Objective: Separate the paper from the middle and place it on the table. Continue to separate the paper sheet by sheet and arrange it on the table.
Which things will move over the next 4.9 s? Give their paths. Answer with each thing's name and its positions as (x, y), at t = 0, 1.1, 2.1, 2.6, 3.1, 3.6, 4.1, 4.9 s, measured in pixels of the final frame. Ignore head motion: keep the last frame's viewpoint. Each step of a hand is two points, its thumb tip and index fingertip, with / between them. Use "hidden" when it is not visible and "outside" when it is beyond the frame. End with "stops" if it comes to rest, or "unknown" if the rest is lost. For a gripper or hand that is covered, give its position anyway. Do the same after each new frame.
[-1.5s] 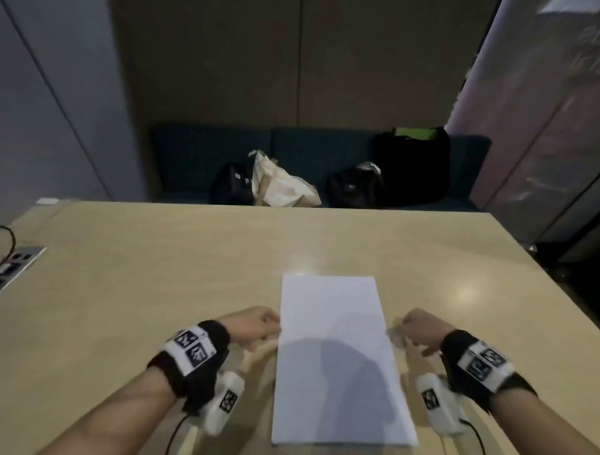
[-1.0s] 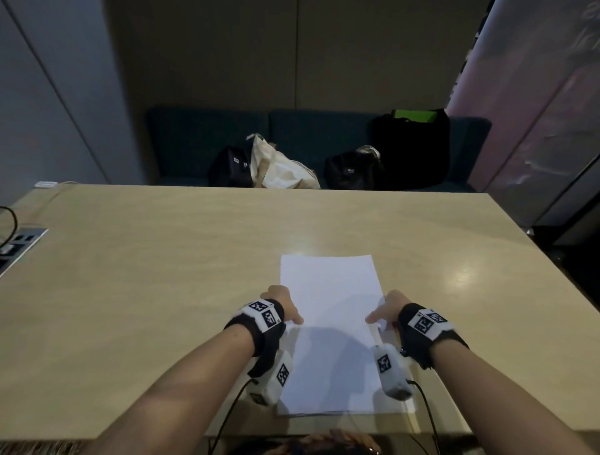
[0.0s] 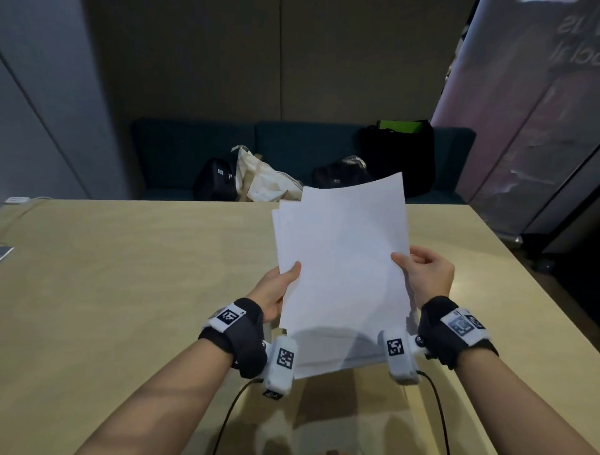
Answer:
stack of white paper: (345, 277) (330, 276) (350, 284) (354, 271) (373, 255) (367, 257) (349, 256) (272, 262)
white paper sheet: hidden (431, 259) (451, 251) (452, 249) (459, 249) stops
left hand: (300, 264)/(308, 268) (293, 258)/(296, 267) (313, 260)/(313, 272) (319, 249)/(321, 261) (337, 239)/(330, 245) (333, 239)/(330, 243) (312, 240)/(308, 243) (237, 235)/(236, 239)
right hand: (395, 253)/(404, 245) (475, 256)/(470, 250) (455, 273)/(457, 258) (452, 262)/(454, 253) (412, 238)/(411, 242) (417, 246)/(416, 238) (393, 234)/(398, 232) (397, 243)/(397, 248)

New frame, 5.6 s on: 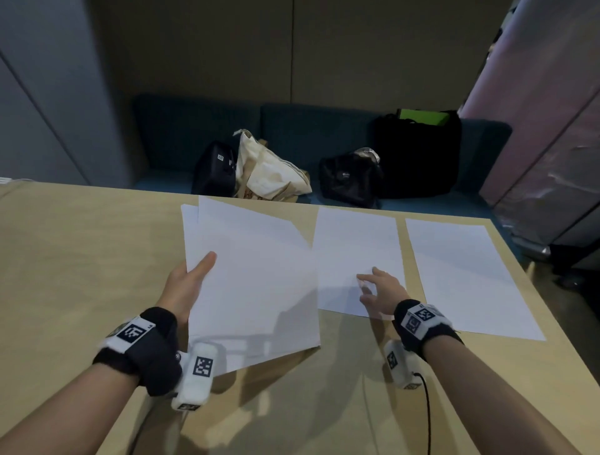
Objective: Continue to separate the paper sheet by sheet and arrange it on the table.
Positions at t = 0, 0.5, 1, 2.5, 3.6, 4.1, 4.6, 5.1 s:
stack of white paper: (253, 284) (254, 287) (256, 290) (143, 283) (103, 266) (101, 268) (103, 261) (108, 244)
white paper sheet: (359, 260) (360, 262) (362, 262) (378, 265) stops
white paper sheet: hidden hidden hidden (238, 243) (246, 251) (250, 251) (251, 253) (247, 244)
left hand: (216, 253)/(218, 253) (216, 256)/(220, 258) (220, 257)/(225, 259) (115, 241)/(130, 246) (60, 230)/(83, 234) (62, 233)/(84, 235) (66, 225)/(85, 224) (53, 220)/(70, 215)
right hand: (360, 296)/(358, 275) (365, 298)/(362, 276) (367, 299)/(364, 277) (282, 226)/(296, 217) (239, 285)/(254, 257) (246, 286)/(259, 256) (244, 287)/(259, 259) (165, 248)/(166, 247)

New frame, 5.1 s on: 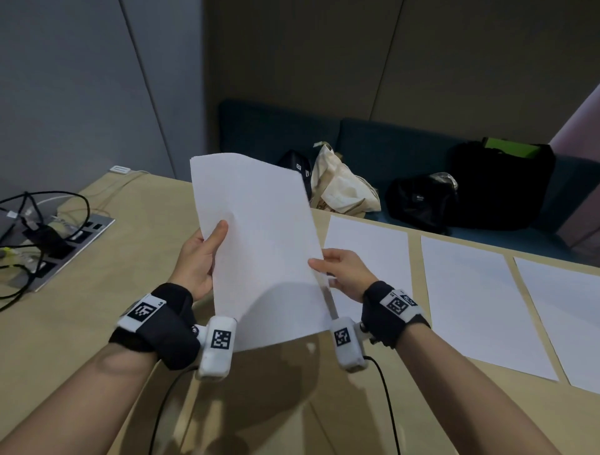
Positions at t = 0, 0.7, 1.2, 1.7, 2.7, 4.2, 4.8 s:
stack of white paper: (262, 251) (193, 291) (115, 263) (138, 265) (165, 250) (70, 300) (77, 292)
white paper sheet: hidden (257, 222) (260, 255) (259, 257) (275, 237) stops
left hand: (226, 223)/(235, 219) (180, 251)/(189, 251) (83, 240)/(93, 230) (106, 239)/(118, 231) (126, 222)/(140, 218) (7, 267)/(37, 262) (19, 261)/(45, 254)
right hand: (309, 262)/(307, 260) (309, 232)/(306, 242) (304, 250)/(298, 246) (266, 279)/(267, 260) (216, 260)/(220, 270) (185, 237)/(190, 236) (173, 264)/(168, 253)

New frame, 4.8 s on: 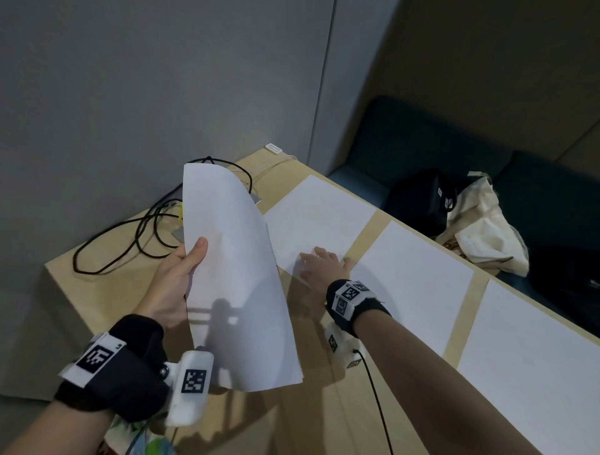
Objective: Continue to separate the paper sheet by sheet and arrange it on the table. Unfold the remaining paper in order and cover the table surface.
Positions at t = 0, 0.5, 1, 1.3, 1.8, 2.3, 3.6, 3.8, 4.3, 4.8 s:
stack of white paper: (235, 281) (233, 276) (292, 284) (345, 313) (400, 372) (392, 359) (396, 381) (391, 370) (395, 375) (399, 416)
white paper sheet: hidden hidden hidden hidden hidden (232, 335) (213, 332) (212, 327) (213, 324) (207, 318)
left hand: (205, 237)/(220, 232) (202, 233)/(221, 229) (242, 252)/(261, 251) (289, 301)/(288, 297) (314, 337)/(301, 323) (202, 311)/(191, 301) (271, 332)/(267, 287) (273, 336)/(269, 293) (277, 344)/(271, 297) (339, 363)/(346, 376)
right hand: (306, 271)/(302, 255) (305, 259)/(305, 249) (342, 279)/(340, 277) (406, 313)/(417, 333) (472, 393)/(464, 380) (442, 381)/(442, 370) (441, 413)/(437, 413) (440, 405)/(437, 400) (438, 406)/(436, 412) (453, 441)/(449, 442)

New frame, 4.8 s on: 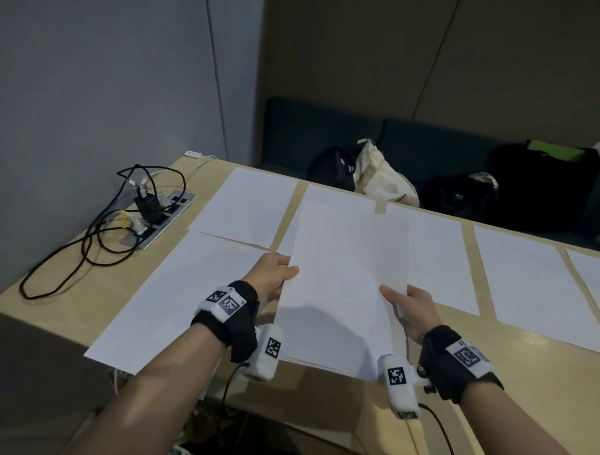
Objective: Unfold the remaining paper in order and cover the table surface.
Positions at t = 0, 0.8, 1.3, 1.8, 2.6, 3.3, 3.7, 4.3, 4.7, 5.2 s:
stack of white paper: (345, 289) (389, 308) (398, 308) (382, 339) (384, 313) (387, 314) (409, 322) (427, 324) (438, 331) (483, 336)
white paper sheet: hidden hidden hidden hidden hidden (297, 349) (292, 344) (296, 345) (300, 346) (283, 336)
left hand: (297, 273)/(302, 276) (336, 285)/(325, 294) (298, 302)/(289, 302) (317, 310)/(315, 315) (314, 289)/(322, 293) (298, 297)/(288, 298) (264, 322)/(255, 293) (315, 374)/(313, 311) (321, 367)/(313, 307) (413, 305)/(414, 319)
right hand: (381, 289)/(380, 293) (430, 309)/(427, 309) (437, 317)/(434, 317) (426, 338)/(422, 336) (428, 315)/(426, 310) (427, 326)/(423, 319) (453, 330)/(449, 321) (471, 333)/(464, 325) (482, 339)/(476, 331) (522, 341)/(513, 336)

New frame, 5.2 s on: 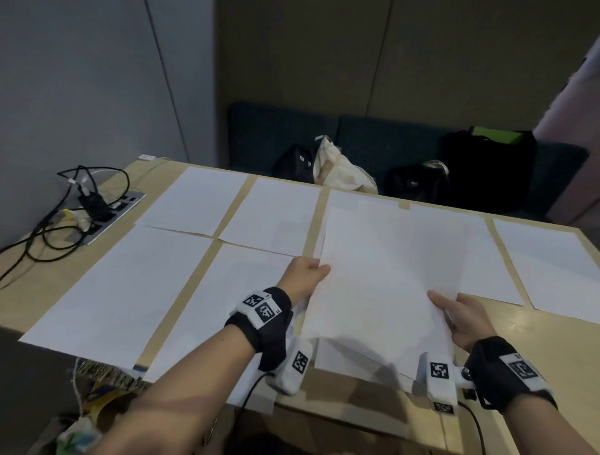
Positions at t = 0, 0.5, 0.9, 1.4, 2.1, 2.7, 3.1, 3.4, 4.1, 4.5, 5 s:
stack of white paper: (389, 291) (458, 320) (472, 334) (480, 339) (490, 351) (546, 361) hidden hidden hidden hidden hidden
white paper sheet: hidden (356, 364) (355, 354) (353, 355) (346, 337) stops
white paper sheet: hidden hidden hidden hidden hidden (502, 445) (493, 397) (504, 391) (501, 395) stops
white paper sheet: hidden hidden hidden hidden hidden hidden (593, 378) outside outside outside outside
left hand: (326, 269)/(319, 278) (332, 322)/(322, 319) (315, 325)/(319, 318) (379, 389)/(368, 324) (425, 322)/(421, 311) (473, 347)/(460, 337) (469, 363)/(454, 348) (443, 354)/(439, 328) (488, 410)/(477, 351) (485, 409)/(483, 351) (494, 420)/(482, 352)
right hand: (428, 294)/(424, 292) (498, 321)/(501, 321) (511, 337)/(508, 335) (520, 340)/(515, 336) (539, 350)/(531, 343) outside outside outside outside outside outside

